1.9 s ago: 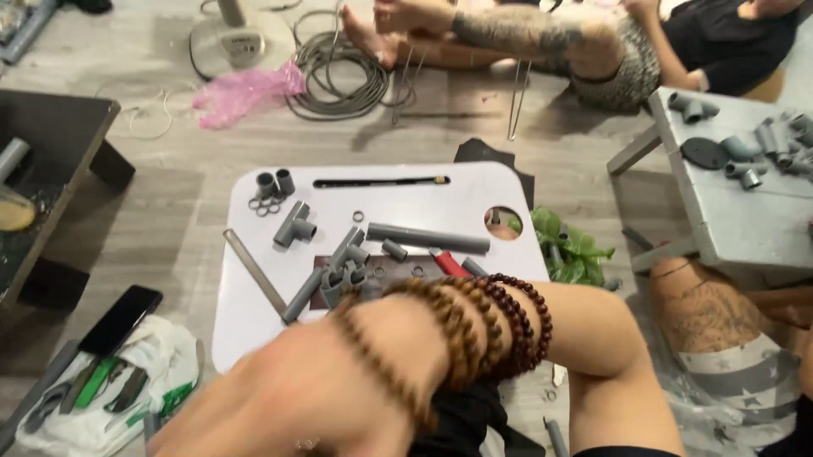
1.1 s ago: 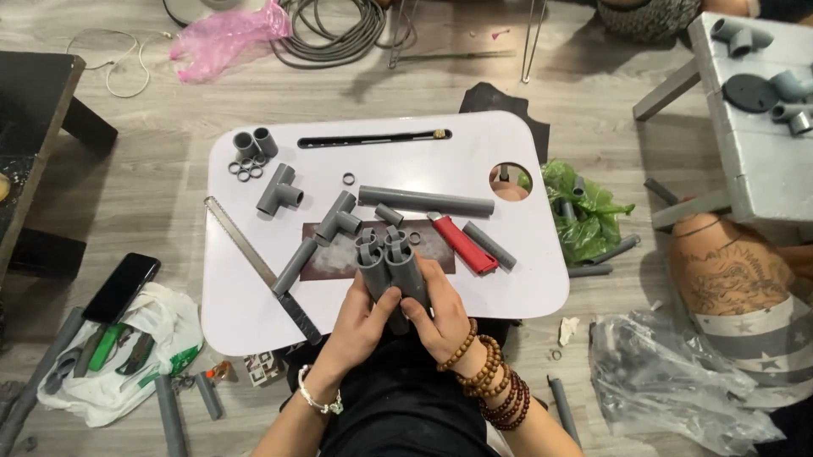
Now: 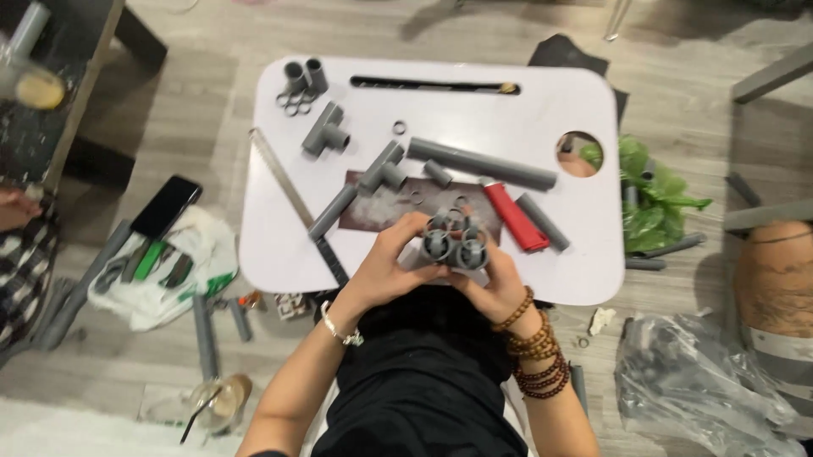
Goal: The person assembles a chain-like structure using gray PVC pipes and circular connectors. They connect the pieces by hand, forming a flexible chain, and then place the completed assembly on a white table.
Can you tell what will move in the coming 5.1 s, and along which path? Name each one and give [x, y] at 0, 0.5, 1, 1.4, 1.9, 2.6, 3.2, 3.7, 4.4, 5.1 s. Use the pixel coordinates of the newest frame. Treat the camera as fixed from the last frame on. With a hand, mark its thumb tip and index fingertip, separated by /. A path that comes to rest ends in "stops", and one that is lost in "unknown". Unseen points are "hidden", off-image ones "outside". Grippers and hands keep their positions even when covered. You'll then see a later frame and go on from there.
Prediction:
gray PVC pipe nunchaku with ring chain: [452, 244] [458, 244] [458, 242] [453, 252] [464, 231] [455, 189] [473, 191] [490, 232] [480, 250] [454, 213]
left hand: [452, 272]/[444, 237] [441, 268]/[440, 234] [445, 266]/[442, 237] [442, 276]/[441, 248] [446, 261]/[439, 234] [440, 208]/[442, 197] [401, 247]/[406, 205] [393, 288]/[408, 275] [374, 291]/[404, 279] [359, 251]/[391, 246]
right hand: [449, 271]/[456, 236] [460, 273]/[463, 236] [462, 264]/[458, 247] [453, 272]/[454, 256] [446, 268]/[454, 238] [454, 252]/[445, 236] [516, 283]/[504, 280] [537, 313]/[515, 301] [530, 329]/[500, 307] [553, 294]/[502, 276]

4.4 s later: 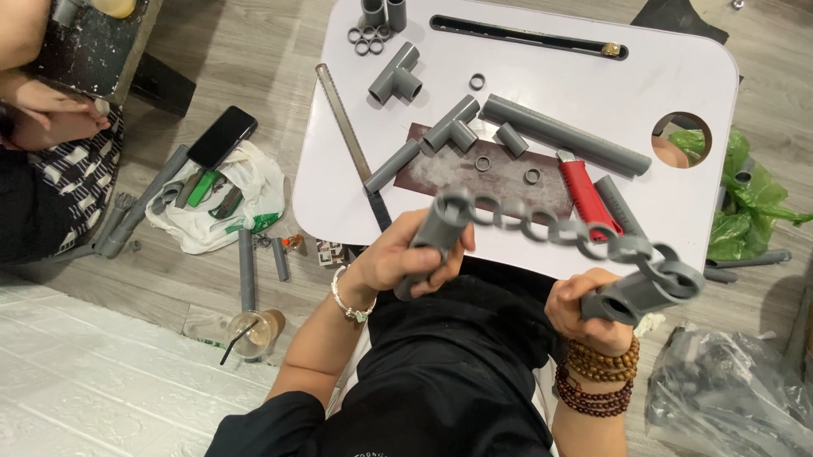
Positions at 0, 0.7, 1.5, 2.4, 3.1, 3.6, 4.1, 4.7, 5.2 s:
gray PVC pipe nunchaku with ring chain: [559, 232] [535, 185] [535, 277] [537, 313] [561, 238] [544, 261] [550, 223] [533, 242] [572, 225]
left hand: [439, 258]/[469, 250] [426, 213]/[459, 212] [478, 300]/[505, 268] [502, 342]/[525, 311] [478, 262]/[469, 243] [515, 298]/[507, 274] [483, 265]/[477, 249] [520, 282]/[513, 261] [486, 268]/[485, 255]
right hand: [594, 325]/[563, 296] [629, 292]/[571, 263] [563, 330]/[538, 290] [534, 320]/[543, 329] [571, 294]/[576, 302] [512, 302]/[513, 290] [552, 280]/[563, 279] [501, 282]/[501, 282] [571, 281]/[573, 280]

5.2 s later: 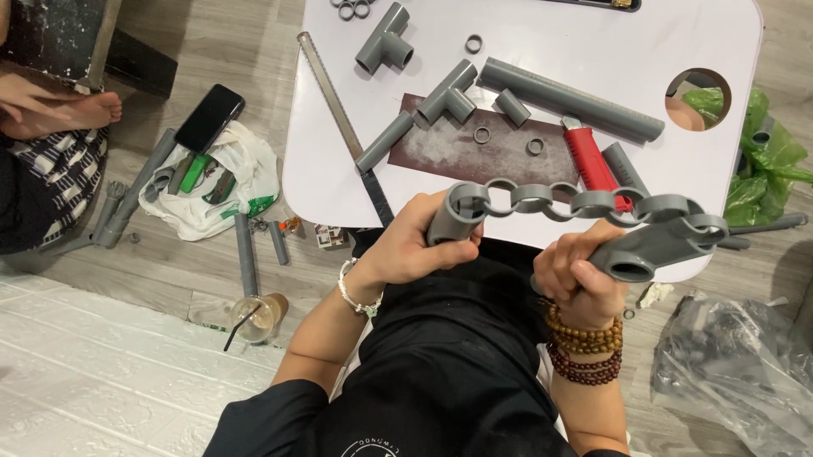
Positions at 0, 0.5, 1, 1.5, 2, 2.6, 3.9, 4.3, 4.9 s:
gray PVC pipe nunchaku with ring chain: [578, 203] [559, 196] [557, 183] [538, 241] [525, 362] [524, 280] [518, 350] [537, 294] [520, 307]
left hand: [485, 252]/[484, 239] [489, 246]/[488, 242] [481, 229]/[482, 222] [503, 287]/[496, 253] [535, 289]/[508, 292] [482, 244]/[465, 252] [516, 295]/[501, 291] [499, 257]/[486, 262] [501, 281]/[493, 277]
right hand: [576, 262]/[579, 260] [547, 264]/[560, 257] [559, 260]/[567, 257] [558, 267]/[570, 277] [503, 287]/[507, 272] [545, 271]/[546, 268] [503, 272]/[507, 283] [538, 280]/[550, 279] [507, 286]/[514, 272]

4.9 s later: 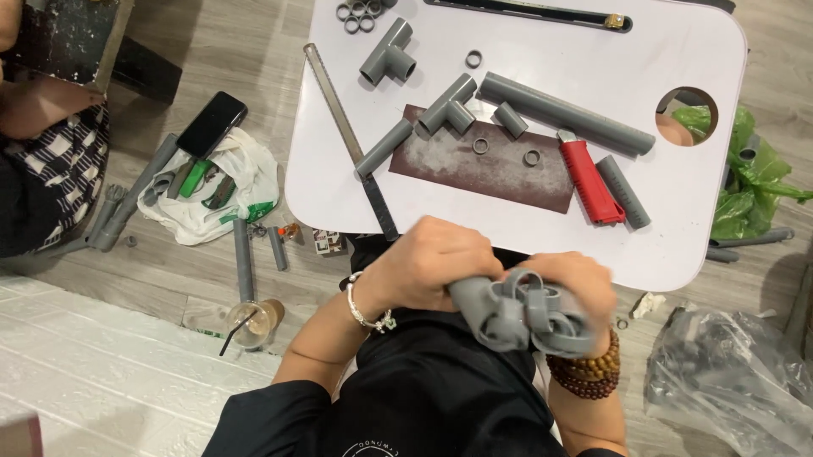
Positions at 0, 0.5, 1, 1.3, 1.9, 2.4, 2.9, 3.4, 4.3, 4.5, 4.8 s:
gray PVC pipe nunchaku with ring chain: [522, 308] [533, 281] [530, 292] [528, 335] [520, 290] [535, 304] [519, 302] [532, 329] [531, 293] [534, 252] [513, 246]
left hand: [505, 281]/[496, 277] [487, 259]/[473, 260] [502, 272]/[494, 267] [505, 274]/[496, 268] [508, 288]/[501, 272] [491, 274]/[471, 269] [500, 293]/[494, 279] [484, 269]/[470, 267] [470, 279]/[477, 262] [448, 241]/[460, 222] [451, 256]/[458, 230]
right hand: [509, 289]/[515, 275] [564, 275]/[571, 264] [531, 263]/[536, 261] [519, 284]/[531, 263] [510, 283]/[526, 267] [546, 276]/[553, 273] [520, 298]/[523, 280] [542, 280]/[548, 273] [537, 247]/[545, 237] [519, 273]/[538, 256] [526, 259]/[538, 255]

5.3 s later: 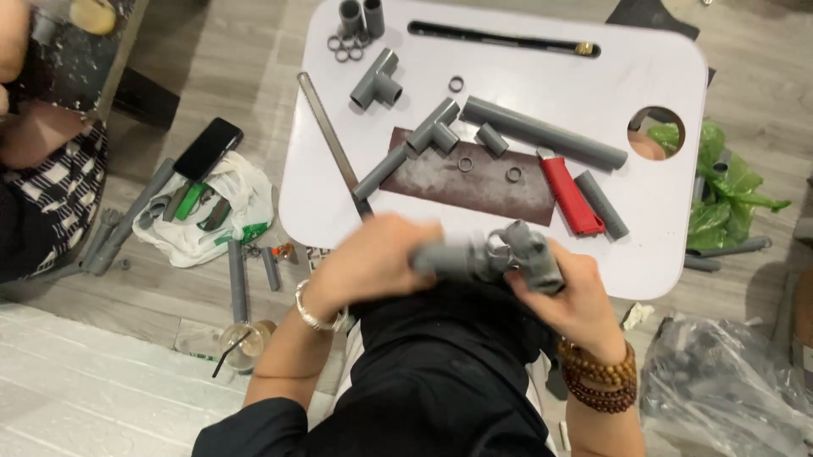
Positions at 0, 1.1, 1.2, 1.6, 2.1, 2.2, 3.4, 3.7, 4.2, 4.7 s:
gray PVC pipe nunchaku with ring chain: [498, 253] [494, 230] [487, 241] [473, 264] [468, 263] [505, 270] [485, 266] [481, 282] [522, 274] [506, 269]
left hand: [426, 264]/[434, 239] [428, 262]/[439, 239] [429, 246]/[434, 223] [423, 249]/[439, 224] [419, 243]/[436, 221] [432, 279]/[455, 255] [427, 264]/[436, 238] [423, 269]/[440, 244] [437, 299]/[432, 287] [424, 270]/[426, 259]
right hand: [508, 295]/[515, 279] [521, 273]/[538, 250] [511, 295]/[520, 269] [510, 315]/[514, 285] [515, 317]/[519, 293] [526, 293]/[538, 267] [521, 305]/[526, 278] [519, 324]/[523, 299] [537, 270]/[552, 240] [538, 292]/[552, 277]

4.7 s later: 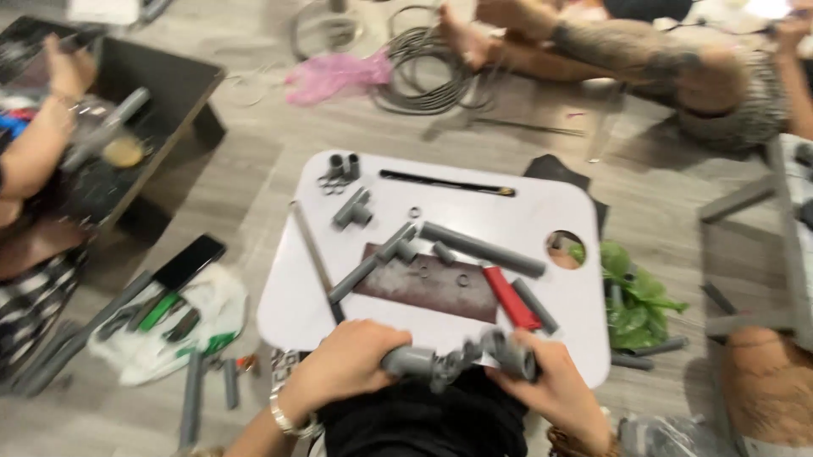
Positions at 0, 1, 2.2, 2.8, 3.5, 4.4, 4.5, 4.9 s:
gray PVC pipe nunchaku with ring chain: [460, 359] [458, 335] [474, 320] [452, 318] [453, 324] [482, 322] [474, 330] [468, 313]
left hand: [391, 363]/[393, 353] [399, 341]/[402, 317] [409, 337]/[396, 325] [403, 334]/[392, 320] [384, 329]/[379, 319] [375, 323]/[375, 296] [371, 322]/[373, 296] [347, 309]/[346, 291]
right hand: [487, 379]/[497, 365] [484, 402]/[486, 375] [524, 348]/[540, 344] [503, 357]/[515, 355] [524, 350]/[541, 339] [535, 314]/[536, 290] [522, 291]/[523, 270] [530, 276]/[538, 269]

